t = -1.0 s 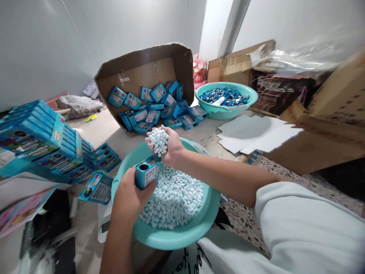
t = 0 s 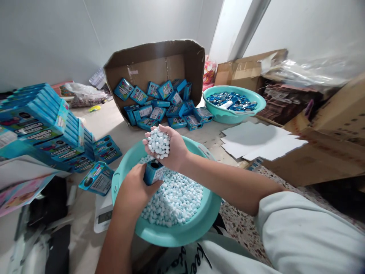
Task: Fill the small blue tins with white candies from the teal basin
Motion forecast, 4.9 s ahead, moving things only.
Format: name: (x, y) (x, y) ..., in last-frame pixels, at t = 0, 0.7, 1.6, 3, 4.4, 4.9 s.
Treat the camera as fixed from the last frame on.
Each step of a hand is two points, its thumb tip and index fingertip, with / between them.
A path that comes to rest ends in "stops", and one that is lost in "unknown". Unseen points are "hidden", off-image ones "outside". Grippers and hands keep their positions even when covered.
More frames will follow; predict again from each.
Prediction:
small blue candy tin: (153, 173) (152, 173) (150, 174) (150, 174) (144, 164) (144, 168)
handful of white candies: (158, 143) (157, 146) (154, 152) (153, 158) (147, 153) hidden
left hand: (159, 177)/(154, 173) (157, 177)/(153, 173) (156, 178)/(153, 172) (155, 175)/(152, 167) (149, 169)/(142, 169) (150, 169)/(144, 170)
right hand: (156, 126)/(153, 128) (155, 129)/(151, 129) (153, 128)/(147, 132) (147, 129)/(140, 143) (148, 147)/(148, 149) (147, 153)/(146, 158)

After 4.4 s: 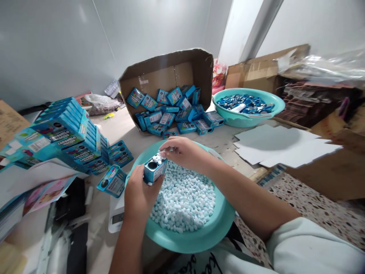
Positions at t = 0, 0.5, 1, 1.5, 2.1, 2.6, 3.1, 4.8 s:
small blue candy tin: (155, 169) (155, 172) (155, 173) (155, 174) (156, 169) (158, 175) (141, 172) (135, 166)
left hand: (159, 174)/(153, 174) (161, 174)/(155, 174) (161, 175)/(155, 173) (162, 175)/(155, 172) (164, 171)/(154, 159) (164, 175)/(149, 156) (154, 169)/(141, 156) (146, 167)/(129, 161)
right hand: (159, 153)/(158, 154) (158, 158)/(157, 163) (155, 163)/(155, 165) (154, 164)/(152, 164) (155, 159)/(152, 152) (148, 163)/(144, 158) (130, 172)/(128, 177) (142, 188)/(143, 186)

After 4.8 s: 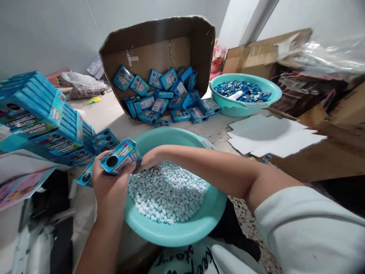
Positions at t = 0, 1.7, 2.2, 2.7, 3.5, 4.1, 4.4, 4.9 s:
small blue candy tin: (121, 158) (126, 159) (125, 159) (145, 163) (147, 167) stops
handful of white candies: hidden hidden (155, 157) (147, 134) (137, 148) (136, 150) (133, 152) (133, 149)
left hand: (134, 159)/(114, 153) (139, 161)/(120, 153) (138, 162)/(116, 154) (151, 170)/(142, 156) (153, 168)/(143, 150) (152, 167)/(143, 148) (152, 167)/(140, 146) (151, 167)/(138, 146)
right hand: (132, 179)/(133, 177) (151, 206)/(147, 195) (148, 176)/(149, 165) (137, 137)/(141, 138) (109, 143)/(121, 140) (116, 136)/(121, 142) (112, 133)/(118, 146) (111, 114)/(119, 148)

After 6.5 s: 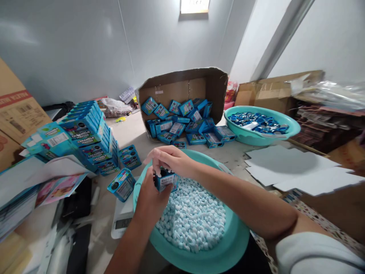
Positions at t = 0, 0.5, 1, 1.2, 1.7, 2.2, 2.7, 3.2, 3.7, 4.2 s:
small blue candy tin: (165, 180) (158, 173) (152, 175) (151, 176) (150, 179) (149, 180) (149, 180) (153, 177) (152, 173) (151, 173)
left hand: (170, 182)/(163, 168) (163, 174)/(147, 163) (161, 174)/(148, 166) (161, 174)/(148, 166) (164, 176)/(151, 166) (164, 176)/(154, 167) (163, 177)/(152, 166) (163, 177)/(150, 165) (159, 172)/(143, 164) (158, 172)/(142, 164)
right hand: (150, 150)/(144, 164) (158, 149)/(162, 155) (153, 161)/(159, 168) (151, 163)/(159, 170) (146, 168)/(152, 174) (144, 174)/(145, 176) (144, 177)/(145, 181) (149, 174)/(147, 178) (153, 152)/(149, 155) (144, 172)/(141, 162)

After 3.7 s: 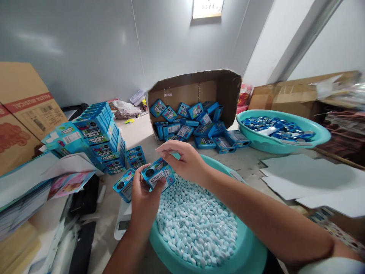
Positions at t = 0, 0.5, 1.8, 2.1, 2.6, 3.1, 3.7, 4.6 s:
small blue candy tin: (158, 175) (157, 174) (163, 181) (167, 176) (170, 175) stops
left hand: (165, 174)/(148, 165) (163, 174)/(148, 165) (154, 211)/(153, 215) (172, 237)/(179, 227) (178, 225)/(185, 225) (180, 218)/(184, 215) (156, 196)/(158, 190) (119, 183)/(122, 179)
right hand: (160, 153)/(155, 155) (149, 173)/(147, 163) (149, 184)/(150, 174) (154, 178)/(155, 168) (165, 179)/(156, 159) (169, 179)/(158, 160) (167, 177)/(158, 159) (167, 176)/(158, 160)

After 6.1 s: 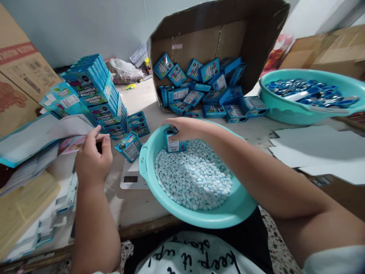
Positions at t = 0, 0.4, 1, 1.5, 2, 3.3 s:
small blue candy tin: (129, 147) (129, 147) (127, 145) (131, 148) (128, 147) (136, 125)
left hand: (107, 138)/(102, 126) (113, 139)/(110, 129) (124, 140)/(114, 128) (141, 146)/(130, 135) (120, 144)/(116, 131) (143, 133)/(136, 117)

